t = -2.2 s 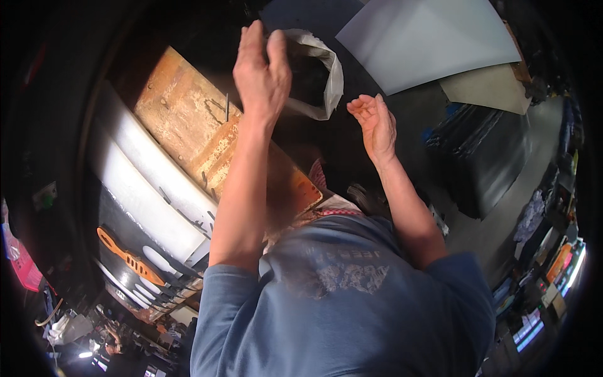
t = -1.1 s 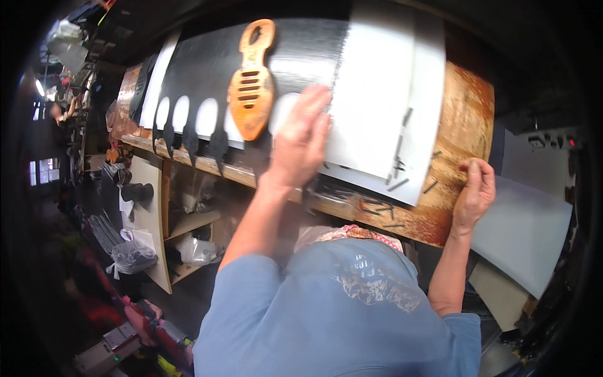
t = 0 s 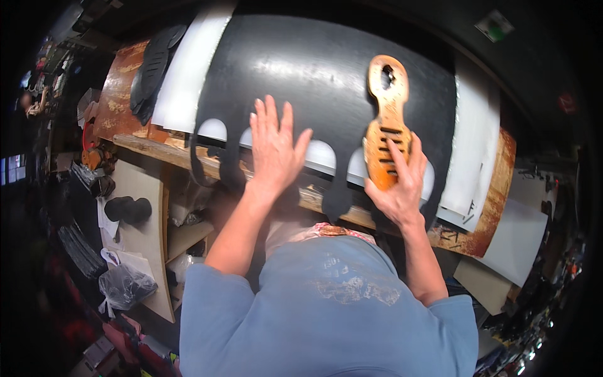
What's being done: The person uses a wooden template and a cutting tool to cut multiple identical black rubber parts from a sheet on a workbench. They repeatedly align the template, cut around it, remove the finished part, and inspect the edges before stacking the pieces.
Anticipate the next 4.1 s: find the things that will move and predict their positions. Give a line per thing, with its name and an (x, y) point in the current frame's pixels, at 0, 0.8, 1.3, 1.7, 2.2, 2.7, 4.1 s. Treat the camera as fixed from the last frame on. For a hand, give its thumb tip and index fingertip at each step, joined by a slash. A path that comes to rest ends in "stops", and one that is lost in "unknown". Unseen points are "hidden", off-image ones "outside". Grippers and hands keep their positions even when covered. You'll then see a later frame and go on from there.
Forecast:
orange wooden cutting die template: (388, 127) (244, 43) (221, 42) (218, 43) (213, 53) (205, 77) (205, 77)
large black rubber sheet: (320, 104) (325, 82) (325, 101) stops
left hand: (304, 133)/(287, 102) (216, 88)/(212, 63) (208, 89)/(204, 62) (205, 89)/(203, 62) (196, 118)/(201, 107) (218, 141)/(216, 144) (224, 150)/(217, 135)
right hand: (374, 178)/(390, 141) (250, 96)/(280, 60) (225, 84)/(236, 52) (219, 79)/(229, 52) (233, 94)/(252, 66) (507, 119)/(489, 117) (285, 103)/(297, 93)

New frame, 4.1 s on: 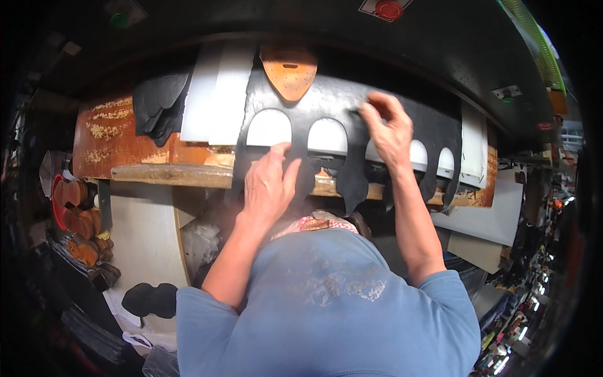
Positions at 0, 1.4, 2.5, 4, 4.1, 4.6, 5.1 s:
orange wooden cutting die template: (288, 71) (346, 58) (351, 57) (349, 68) (349, 67) (346, 73) (347, 91)
slotted black rubber piece: hidden (258, 74) (249, 113) (161, 91) stops
left hand: (296, 163)/(286, 146) (231, 87)/(241, 91) (245, 125)/(248, 106) (275, 68)/(264, 47) (310, 92)/(304, 65) (306, 95)/(305, 71) (312, 174)/(315, 174)
right hand: (364, 110)/(368, 101) (363, 77)/(346, 53) (280, 64)/(285, 61) (348, 117)/(369, 80) (339, 112)/(356, 72) (363, 95)/(380, 74) (431, 124)/(435, 118)

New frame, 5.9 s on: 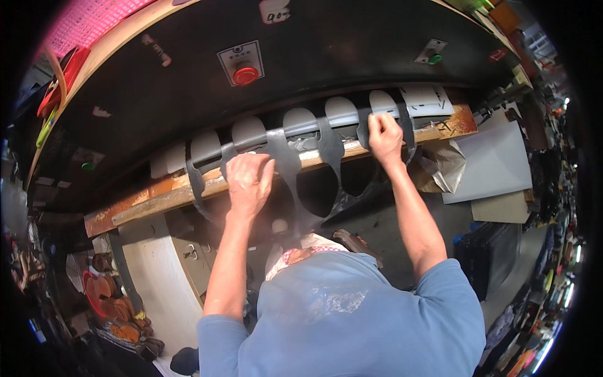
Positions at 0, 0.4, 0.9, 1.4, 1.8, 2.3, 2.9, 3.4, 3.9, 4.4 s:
orange wooden cutting die template: (264, 93) (264, 93) (264, 93) (264, 93) (264, 93) (264, 93) (260, 74) (277, 84) (320, 84) (317, 74)
large black rubber sheet: (283, 141) (282, 140) (290, 122) (309, 120) (317, 127) (307, 105) stops
slotted black rubber piece: hidden hidden hidden hidden hidden hidden hidden (259, 69) (206, 96) (204, 94)
left hand: (269, 162)/(265, 160) (273, 160)/(267, 158) (278, 189)/(274, 178) (265, 216)/(267, 211) (268, 209)/(265, 217) (218, 143)/(229, 133) (233, 109)/(230, 92) (302, 122)/(279, 93) (191, 144)/(194, 138) (198, 127)/(197, 118)
right hand: (375, 111)/(375, 117) (362, 118)/(367, 122) (366, 120)/(372, 125) (373, 126)/(379, 131) (378, 129)/(383, 135) (274, 104)/(289, 75) (261, 99)/(263, 67) (278, 93)/(281, 80) (313, 95)/(316, 76) (283, 93)/(291, 68)

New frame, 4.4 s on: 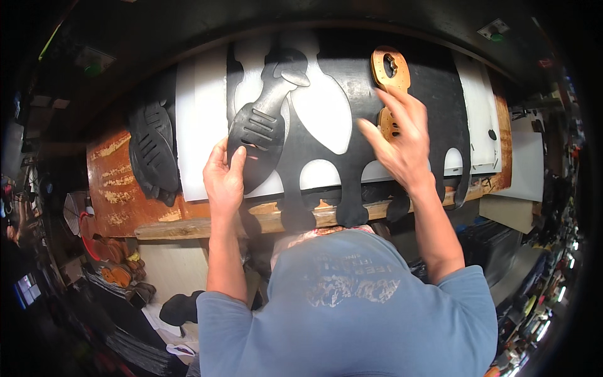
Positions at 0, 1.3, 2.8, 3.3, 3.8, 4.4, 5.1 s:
orange wooden cutting die template: (391, 92) (374, 118) (377, 123) (373, 141) stops
slotted black rubber piece: (262, 123) (152, 148) (151, 155) stops
stack of black rubber pieces: hidden hidden hidden (527, 138) (475, 156) (359, 153) (295, 110)
left hand: (243, 147)/(241, 131) (137, 172)/(131, 168) (355, 135)/(352, 121) (462, 125)/(464, 121) (460, 165)/(464, 150) (362, 174)/(371, 138) (211, 152)/(186, 152)
right hand: (361, 127)/(376, 96) (502, 130)/(507, 131) unknown

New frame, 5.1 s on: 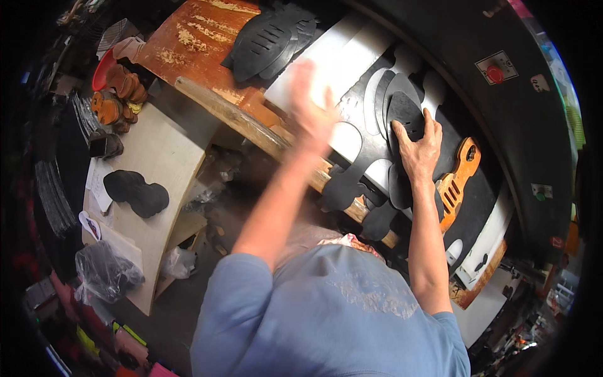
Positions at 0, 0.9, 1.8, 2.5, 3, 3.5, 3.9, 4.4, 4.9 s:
slotted black rubber piece: (266, 41) (303, 60) (322, 58) (327, 71) (329, 66) (338, 70) (344, 71) (354, 70) (344, 74)
stack of black rubber pieces: (396, 123) (409, 109) stops
slotted black rubber sample piece: hidden (392, 109) (332, 62) (336, 68) (340, 66) (346, 72) (350, 73) (358, 72) (348, 74)
left hand: (329, 85)/(309, 66) (274, 23)/(279, 9) outside (291, 18)/(338, 8) (284, 25)/(337, 2) (274, 27)/(362, 24) (290, 30)/(372, 32) (293, 28)/(378, 33) (286, 29)/(371, 24)
right hand: (396, 125)/(425, 110) (408, 117)/(423, 85) (367, 108)/(372, 86) (370, 124)/(371, 108) (344, 140)/(371, 113) (347, 144)/(375, 108) (354, 143)/(395, 95) (362, 141)/(396, 92) (370, 137)/(382, 115)

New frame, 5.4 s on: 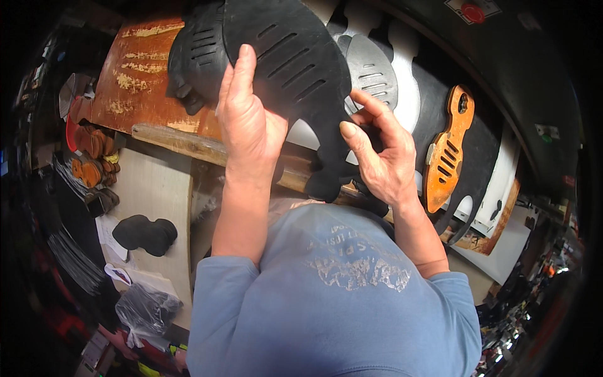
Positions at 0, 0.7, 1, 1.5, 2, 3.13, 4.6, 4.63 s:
slotted black rubber piece: (283, 68) (290, 80) (280, 77) (284, 81) (286, 85) (278, 97) (268, 100) (269, 100)
slotted black rubber sample piece: (290, 66) (283, 79) (282, 79) (286, 84) (289, 87) (411, 84) (386, 92) (385, 92)
left hand: (232, 49)/(259, 26) (216, 64)/(253, 31) (212, 66)/(250, 31) (203, 82)/(243, 43) (216, 85)/(252, 49) (224, 78)/(269, 53) (216, 85)/(261, 58) (216, 85)/(261, 58)
right hand: (342, 132)/(349, 99) (345, 155)/(359, 99) (335, 156)/(353, 99) (319, 152)/(339, 104) (315, 155)/(339, 112) (429, 129)/(440, 105) (401, 131)/(403, 144) (401, 129)/(405, 142)

